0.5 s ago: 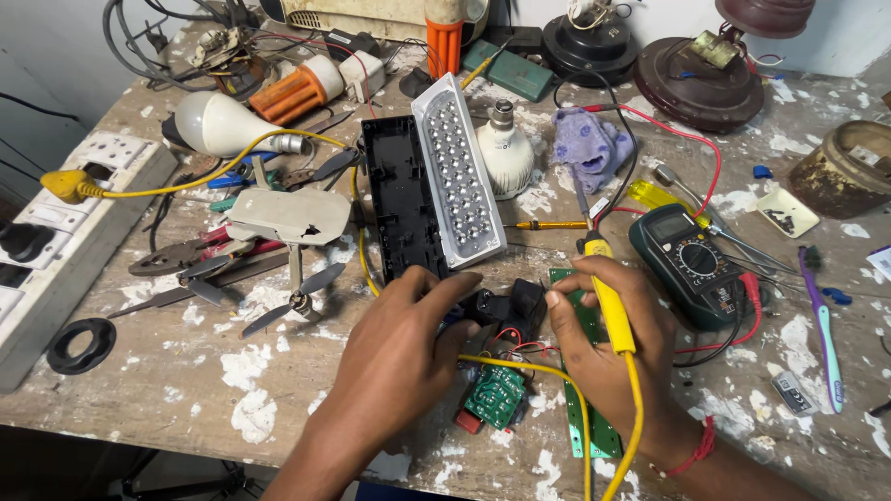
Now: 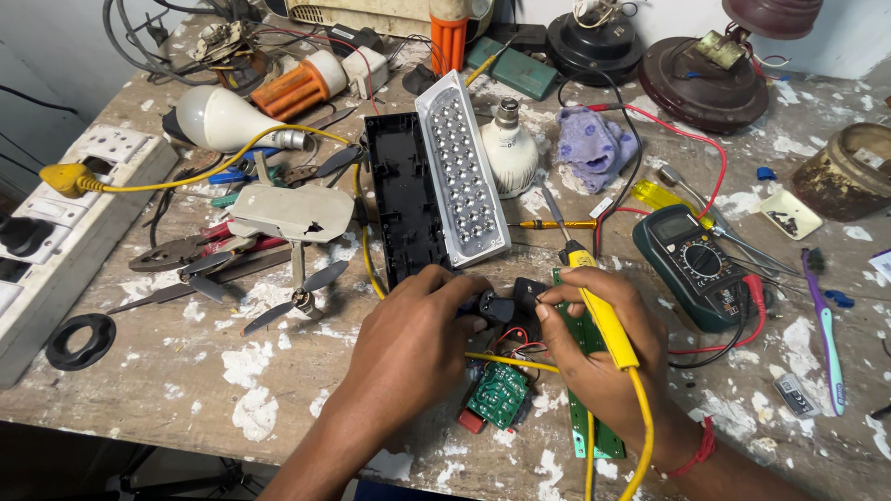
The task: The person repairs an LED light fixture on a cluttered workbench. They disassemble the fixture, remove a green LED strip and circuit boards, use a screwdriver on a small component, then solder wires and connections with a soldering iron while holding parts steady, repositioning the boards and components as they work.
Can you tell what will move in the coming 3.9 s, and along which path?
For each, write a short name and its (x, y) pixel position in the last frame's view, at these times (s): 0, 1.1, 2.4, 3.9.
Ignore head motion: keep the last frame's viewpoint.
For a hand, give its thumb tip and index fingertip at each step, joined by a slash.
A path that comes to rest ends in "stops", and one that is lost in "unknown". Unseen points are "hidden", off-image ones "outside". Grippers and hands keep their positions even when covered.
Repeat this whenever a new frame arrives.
yellow soldering iron: (588, 278) (569, 291) (683, 288) (671, 288)
small purple solder wire spool: hidden (454, 303) (449, 286) (424, 212)
left hand: (468, 327)/(481, 288) (478, 325)/(453, 285) (462, 310)/(442, 263) (424, 215)/(413, 187)
right hand: (543, 309)/(571, 270) (523, 310)/(552, 276) (697, 325)/(706, 281) (684, 303)/(691, 282)

